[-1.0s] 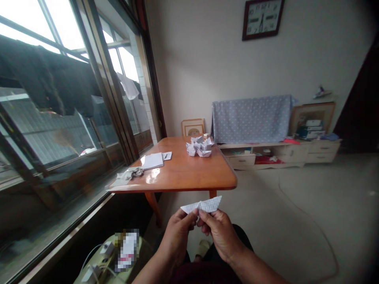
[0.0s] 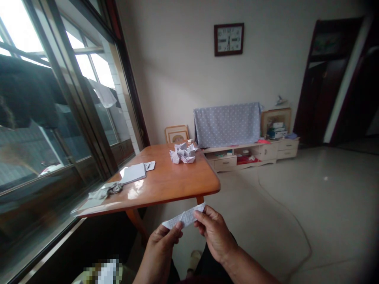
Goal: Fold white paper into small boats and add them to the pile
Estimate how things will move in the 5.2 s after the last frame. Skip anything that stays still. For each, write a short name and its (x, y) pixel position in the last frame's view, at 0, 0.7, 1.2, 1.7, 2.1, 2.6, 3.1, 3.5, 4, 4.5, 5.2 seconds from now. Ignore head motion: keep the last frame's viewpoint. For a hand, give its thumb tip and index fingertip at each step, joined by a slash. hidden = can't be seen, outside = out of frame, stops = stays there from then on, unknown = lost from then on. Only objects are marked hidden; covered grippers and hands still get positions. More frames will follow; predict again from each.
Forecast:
folded white paper boat: (185, 217) (182, 216) (187, 220) (188, 221) (192, 218) (184, 213) (181, 237) (181, 243) (180, 244) (180, 238) (177, 224)
left hand: (181, 225)/(182, 227) (178, 222)/(178, 229) (177, 224)/(182, 237) (161, 220)/(176, 234) (177, 234)/(181, 226) (182, 229)/(181, 234) (178, 226)/(179, 232) (171, 223)/(171, 233) (169, 222)/(170, 232) (170, 219)/(171, 229) (166, 217)/(171, 219)
right hand: (197, 212)/(195, 215) (205, 203)/(196, 212) (187, 222)/(185, 229) (188, 223)/(187, 229) (190, 218)/(188, 225) (185, 222)/(183, 224) (181, 238)/(186, 249) (180, 245)/(189, 254) (180, 245)/(190, 254) (180, 243)/(184, 252) (183, 235)/(184, 242)

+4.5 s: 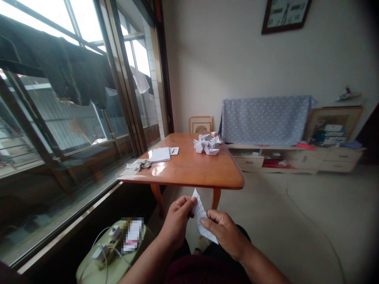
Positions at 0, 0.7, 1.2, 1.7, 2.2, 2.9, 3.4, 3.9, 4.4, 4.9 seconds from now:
folded white paper boat: (203, 217) (199, 204) (198, 207) (198, 207) (207, 208) (206, 207) (207, 206) (208, 207) (207, 210) (211, 205)
left hand: (195, 199)/(194, 208) (191, 196)/(194, 199) (194, 200)/(197, 200) (198, 202)/(202, 205) (204, 208)/(207, 201) (205, 208)/(206, 201) (209, 215)/(209, 207) (209, 216)/(212, 210) (209, 218)/(213, 211) (208, 223)/(212, 208)
right hand: (202, 221)/(205, 230) (204, 216)/(205, 222) (209, 212)/(206, 210) (208, 214)/(207, 215) (212, 207)/(212, 209) (210, 206)/(209, 208) (209, 208)/(206, 210) (209, 210)/(204, 213) (209, 212)/(203, 214) (210, 213)/(210, 223)

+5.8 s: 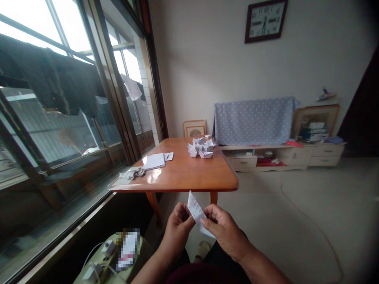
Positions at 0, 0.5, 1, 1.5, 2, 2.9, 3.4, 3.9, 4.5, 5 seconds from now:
left hand: (198, 214)/(192, 215) (197, 213)/(196, 216) (194, 212)/(192, 216) (194, 216)/(194, 217) (194, 219)/(195, 219) (197, 218)/(198, 218) stops
right hand: (202, 218)/(202, 218) (203, 214)/(203, 215) (205, 216)/(203, 218) (205, 219)/(202, 222) (211, 217)/(207, 220) (208, 221)/(206, 222) (205, 223)/(203, 217) (203, 226)/(201, 219) (202, 227)/(200, 219) (201, 229)/(200, 220)

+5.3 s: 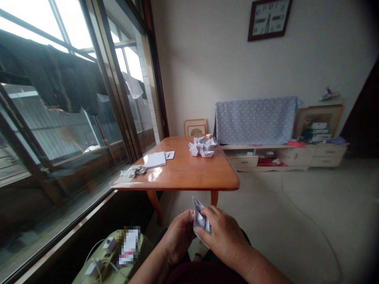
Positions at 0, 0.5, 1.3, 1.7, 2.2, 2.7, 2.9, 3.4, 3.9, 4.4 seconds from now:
folded white paper boat: (201, 217) (195, 205) (192, 181) (198, 166) (209, 149) (205, 148) stops
left hand: (197, 216)/(200, 217) (192, 206)/(194, 205) (189, 186)/(190, 185) (193, 173)/(195, 174) (193, 162)/(194, 161) stops
right hand: (201, 228)/(201, 220) (200, 220)/(198, 210) (202, 191)/(197, 190) (208, 170)/(206, 171) (217, 152)/(216, 152) (214, 148)/(213, 148) (214, 149)/(212, 149) (214, 151)/(212, 151) (210, 153)/(209, 147) (206, 156)/(204, 151)

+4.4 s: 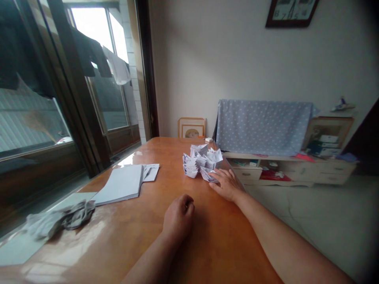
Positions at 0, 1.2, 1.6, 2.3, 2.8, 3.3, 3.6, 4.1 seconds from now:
white paper sheet: (120, 183) (120, 183) (120, 183) (120, 183) (120, 183) (124, 179) (125, 178) (129, 176)
left hand: (191, 205)/(194, 204) (190, 201)/(192, 204) (184, 200)/(186, 199) (134, 198)/(132, 186) (133, 198)/(130, 195) (129, 196)/(129, 199) (125, 191)/(126, 195) (119, 176)/(121, 174)
right hand: (212, 184)/(209, 174) (189, 195)/(193, 205) (191, 200)/(197, 211) (191, 206)/(200, 212) stops

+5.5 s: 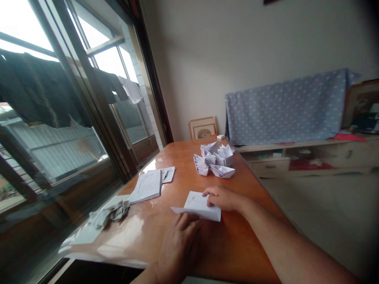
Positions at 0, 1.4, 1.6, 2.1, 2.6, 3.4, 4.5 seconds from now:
white paper sheet: (199, 206) (206, 202) (208, 204) (206, 198) (203, 197) (206, 204) (195, 199)
left hand: (199, 234)/(208, 226) (212, 225)/(217, 210) (216, 229)/(223, 215) (202, 209)/(203, 195) (188, 200)/(184, 193) (199, 215)/(204, 209) (203, 217)/(210, 210)
right hand: (210, 203)/(202, 198) (218, 187)/(220, 191) (216, 190)/(218, 193) (213, 195)/(212, 190) (216, 194)/(214, 189) (215, 200)/(211, 195) (215, 207)/(208, 203)

